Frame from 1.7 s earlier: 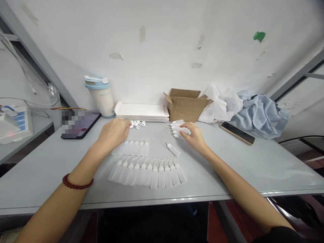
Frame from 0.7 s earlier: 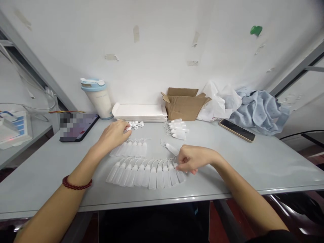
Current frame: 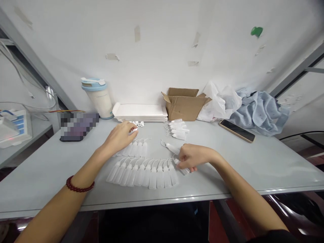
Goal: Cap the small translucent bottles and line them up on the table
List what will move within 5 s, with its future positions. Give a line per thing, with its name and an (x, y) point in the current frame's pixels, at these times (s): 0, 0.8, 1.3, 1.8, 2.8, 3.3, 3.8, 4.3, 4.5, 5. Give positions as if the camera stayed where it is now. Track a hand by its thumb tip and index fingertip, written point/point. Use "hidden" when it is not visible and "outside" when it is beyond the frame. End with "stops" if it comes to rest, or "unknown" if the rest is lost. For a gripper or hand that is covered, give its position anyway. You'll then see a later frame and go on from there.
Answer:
small translucent bottle: (183, 167) (170, 151) (168, 153) (167, 145) (169, 145) (168, 146) (168, 147) (169, 146) (169, 147) (166, 145)
small white cap: (135, 130) (158, 141) (162, 145) (161, 143) (162, 145) (161, 146) (163, 146) (162, 145) (162, 146) (159, 144)
left hand: (138, 130)/(137, 131) (159, 141)/(160, 141) (164, 146)/(165, 144) (163, 143)/(162, 144) (165, 146)/(165, 148) (165, 149)/(165, 149) (165, 144)/(164, 153) (165, 147)/(167, 150) (165, 145)/(162, 156) (164, 145)/(164, 150)
right hand: (181, 167)/(191, 170) (169, 152)/(175, 158) (165, 155)/(170, 161) (165, 144)/(165, 152) (168, 140)/(170, 142) (167, 140)/(170, 142) (167, 140)/(170, 142) (168, 139)/(170, 141) (167, 139)/(169, 141) (166, 138)/(167, 140)

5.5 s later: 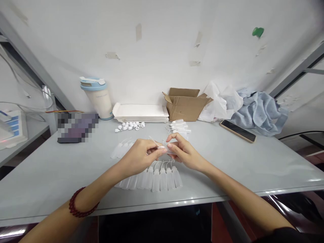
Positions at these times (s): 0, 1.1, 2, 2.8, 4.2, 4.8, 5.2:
left hand: (166, 149)/(162, 160) (165, 145)/(162, 155) (166, 143)/(161, 158) (164, 150)/(164, 153) (167, 150)/(160, 161) (166, 154)/(164, 159) (167, 152)/(162, 158)
right hand: (168, 143)/(169, 144) (172, 144)/(168, 142) (172, 143)/(171, 149) (169, 147)/(165, 153) (170, 146)/(167, 154) (170, 143)/(180, 154) (171, 142)/(181, 153)

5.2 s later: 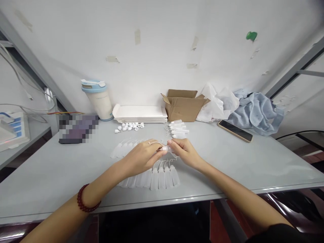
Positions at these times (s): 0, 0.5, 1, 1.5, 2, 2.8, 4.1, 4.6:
small translucent bottle: (168, 148) (168, 151) (172, 137) (177, 139) (178, 139) hidden (181, 141) (181, 141)
small translucent bottle: (175, 177) (175, 177) (175, 177) (175, 177) (175, 177) (175, 177) (177, 177) (173, 162)
small translucent bottle: hidden hidden (172, 150) (172, 150) (173, 145) stops
small white cap: (165, 148) (165, 152) (168, 137) hidden hidden hidden hidden hidden
small white cap: hidden hidden hidden hidden (121, 128) hidden (132, 132) (152, 140)
left hand: (164, 151)/(160, 157) (167, 155)/(160, 163) (153, 140)/(154, 139) (135, 126)/(135, 127) (118, 126)/(121, 128) (133, 131)/(140, 131) (133, 133)/(137, 131) (153, 141)/(155, 135)
right hand: (168, 141)/(178, 152) (167, 143)/(176, 155) (173, 133)/(174, 140) (171, 141)/(172, 140) (174, 146)/(172, 144) (178, 144)/(176, 143) (174, 177)/(187, 180) (175, 165)/(181, 167)

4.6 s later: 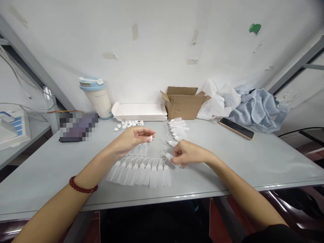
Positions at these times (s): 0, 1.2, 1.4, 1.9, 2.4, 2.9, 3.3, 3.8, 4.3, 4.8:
small translucent bottle: (172, 160) (164, 145) (164, 145) (163, 142) (165, 141) stops
small white cap: (151, 138) (160, 136) (159, 137) (157, 135) (158, 138) (159, 139) (159, 140) (159, 140) (160, 140) (161, 143)
left hand: (152, 139)/(154, 133) (160, 136)/(162, 132) (160, 136)/(162, 136) (159, 136)/(158, 132) (159, 135)/(160, 139) (162, 139)/(161, 140) (162, 142)/(163, 143) (163, 140)/(161, 144) (164, 142)/(163, 143) (165, 141)/(160, 153)
right hand: (174, 162)/(181, 165) (166, 146)/(162, 150) (165, 146)/(163, 151) (165, 141)/(163, 140) (168, 137)/(168, 138) (168, 135)/(169, 136) (168, 135)/(168, 136) (165, 141)/(167, 137) (168, 135)/(169, 141) (168, 136)/(167, 139)

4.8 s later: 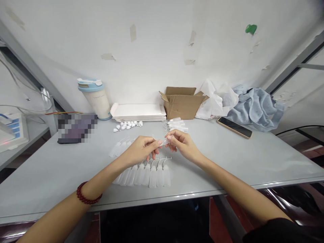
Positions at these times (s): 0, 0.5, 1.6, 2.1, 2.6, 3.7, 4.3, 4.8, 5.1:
small translucent bottle: (165, 142) (167, 143) (166, 142) (166, 144) (166, 142) (174, 126) (176, 136) stops
small white cap: (160, 143) (162, 144) (161, 142) (162, 145) (161, 144) (169, 128) (169, 137) hidden hidden
left hand: (164, 141)/(159, 154) (164, 144)/(160, 155) (163, 141)/(160, 154) (162, 148)/(162, 151) (164, 145)/(159, 157) (148, 135)/(150, 135) (118, 126)/(121, 126) (114, 131)/(118, 131) (116, 133)/(119, 131)
right hand: (167, 136)/(166, 139) (166, 139)/(165, 144) (166, 142)/(163, 142) (167, 139)/(168, 146) (167, 140)/(164, 145) (175, 126)/(174, 130) (174, 138)/(174, 136) (175, 140)/(176, 140) (174, 144)/(181, 147)

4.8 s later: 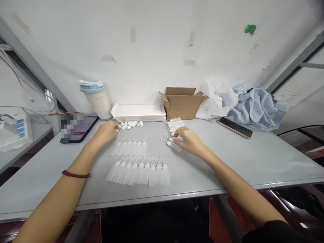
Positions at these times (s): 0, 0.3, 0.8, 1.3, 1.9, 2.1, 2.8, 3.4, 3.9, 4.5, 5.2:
small translucent bottle: (166, 176) (166, 176) (166, 176) (168, 173) (167, 154) (165, 147) (163, 149) (161, 143) (162, 143) (162, 143) (166, 142)
small white cap: (118, 129) (119, 131) (139, 130) (143, 133) (151, 143) (153, 141) (158, 141) (155, 139) (154, 139) (155, 140) (159, 141)
left hand: (115, 131)/(119, 131) (117, 133)/(120, 132) (143, 132)/(142, 130) (148, 134)/(147, 132) (155, 140)/(156, 142) (156, 139)/(156, 139) (162, 140)/(160, 137) (158, 138)/(154, 133) (158, 139)/(154, 134) (158, 139)/(159, 142) (161, 141)/(158, 148)
right hand: (175, 140)/(176, 140) (173, 144)/(180, 147) (168, 173)/(180, 180) (168, 172)/(181, 176) (168, 155)/(175, 161) (165, 150)/(173, 155) (164, 155)/(162, 156) (161, 148)/(164, 147) (160, 147)/(162, 149) (163, 141)/(165, 151) (167, 135)/(165, 143)

